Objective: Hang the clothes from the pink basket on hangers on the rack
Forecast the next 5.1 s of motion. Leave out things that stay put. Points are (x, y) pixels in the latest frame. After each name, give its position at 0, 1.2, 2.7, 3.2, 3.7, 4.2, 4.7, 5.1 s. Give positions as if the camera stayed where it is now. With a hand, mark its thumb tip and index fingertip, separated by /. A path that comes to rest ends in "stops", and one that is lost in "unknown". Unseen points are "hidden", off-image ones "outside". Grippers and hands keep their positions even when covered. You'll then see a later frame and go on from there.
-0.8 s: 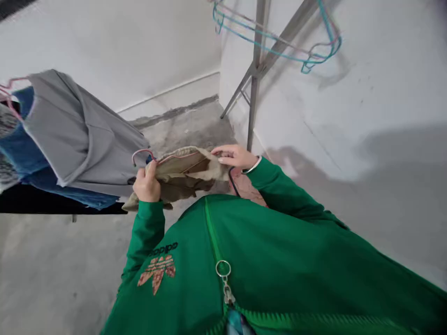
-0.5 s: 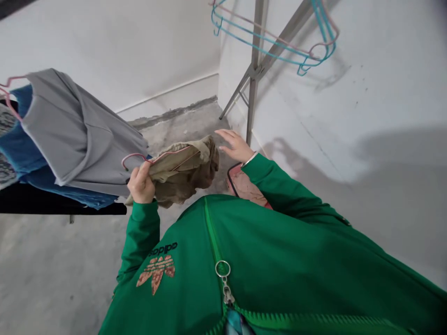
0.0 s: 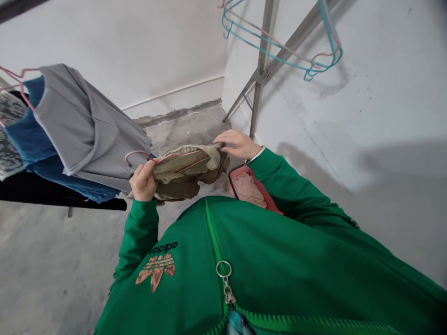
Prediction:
khaki shirt: (189, 170) (196, 166) (186, 169) (189, 169) (189, 172) (188, 173) (185, 172) (180, 175)
pink hanger: (155, 162) (189, 137) (184, 133) (176, 139) (176, 141) (174, 145) (173, 143) (170, 143)
left hand: (150, 167)/(156, 160) (148, 176)/(143, 165) (132, 184)/(139, 178) (160, 166)/(155, 157) (147, 169)/(150, 171) (156, 166)/(155, 163) (152, 165)/(154, 162) (147, 168)/(151, 163)
right hand: (220, 149)/(213, 144) (230, 137)/(219, 138) (224, 135)/(212, 137) (218, 140)/(205, 141) (217, 141)/(207, 144) (215, 142)/(203, 146) (209, 141)/(201, 144) (194, 147)/(198, 140)

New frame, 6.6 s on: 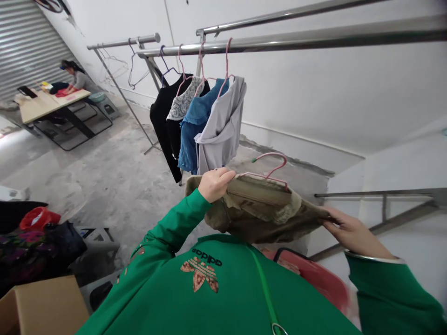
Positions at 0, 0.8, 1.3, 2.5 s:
khaki shirt: (258, 210) (272, 217) (285, 218) (239, 143)
pink hanger: (266, 178) (300, 197) (307, 153) (264, 69)
left hand: (225, 177)/(233, 175) (251, 182)/(260, 182) (240, 178)/(249, 173) (226, 192)/(234, 192)
right hand: (316, 218)/(311, 215) (337, 252)/(329, 252) (349, 223)/(329, 217) (248, 123)/(248, 130)

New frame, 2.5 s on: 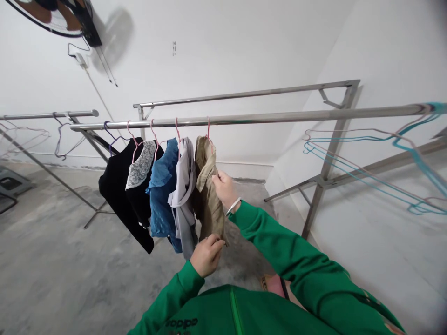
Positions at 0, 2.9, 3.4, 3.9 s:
khaki shirt: (208, 191) (220, 175) stops
pink hanger: (208, 137) hidden hidden (220, 141)
white lace top: hidden (390, 325) (357, 303) (311, 272)
left hand: (220, 249)/(226, 244) (281, 306)/(281, 309) unknown
right hand: (213, 176)/(215, 181) (433, 326)/(401, 311) unknown

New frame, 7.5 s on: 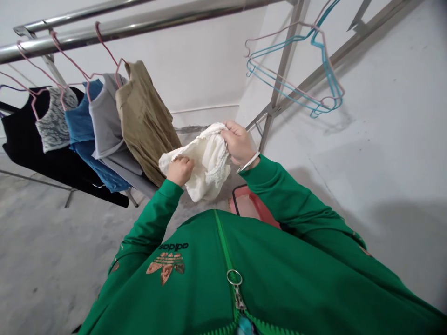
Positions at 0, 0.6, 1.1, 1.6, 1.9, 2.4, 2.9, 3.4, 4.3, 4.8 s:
white lace top: (203, 163) (207, 182) (215, 181) (198, 184) (201, 179) (198, 172) (195, 166) (197, 179) (215, 166) (191, 169)
pale pink hanger: (295, 58) (295, 58) (295, 58) (291, 49) (290, 39) (257, 140) (219, 163) (223, 166) (228, 137) (206, 135)
left hand: (195, 164)/(194, 164) (180, 158)/(178, 164) (198, 154)/(194, 158) (197, 149)/(192, 155) (190, 135)/(185, 140) unknown
right hand: (219, 130)/(216, 132) (216, 147)/(214, 148) (258, 128)/(256, 122) (321, 67)/(318, 70) (321, 71)/(314, 79) (266, 152)/(256, 143) (222, 161)/(214, 165) (229, 160)/(225, 167) (232, 132)/(230, 128) (215, 170)/(206, 166)

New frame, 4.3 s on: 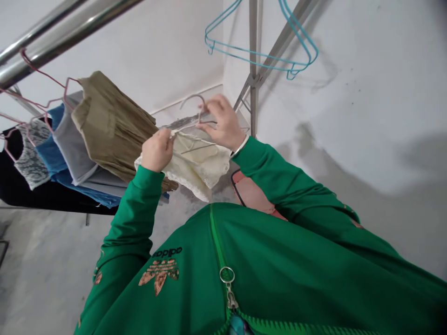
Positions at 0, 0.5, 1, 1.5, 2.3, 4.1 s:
white lace top: (196, 164) (175, 173) (166, 176) (184, 176) (185, 166) (186, 163)
pale pink hanger: (198, 133) (176, 136) (157, 146) (171, 148) (172, 138) (142, 110)
left hand: (171, 138)/(171, 140) (149, 139)/(147, 146) (131, 153)/(133, 158) (145, 157)/(142, 155) (147, 148)/(144, 146) (170, 166)/(173, 160)
right hand: (197, 128)/(198, 122) (202, 165)/(192, 164) (209, 160)/(208, 157) (219, 151)/(216, 133) (212, 131)/(210, 131) (192, 126)/(200, 129)

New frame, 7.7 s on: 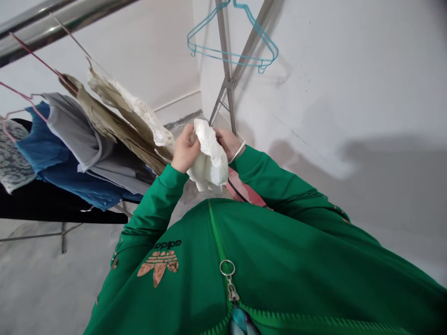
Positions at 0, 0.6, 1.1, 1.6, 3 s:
plain white garment: (208, 156) (197, 146) (224, 142) (209, 154) (189, 143)
blue hanger: (233, 37) (233, 37) (233, 37) (233, 37) (238, 91)
left hand: (207, 134)/(202, 129) (189, 117)/(182, 116) (170, 150)/(172, 149) unknown

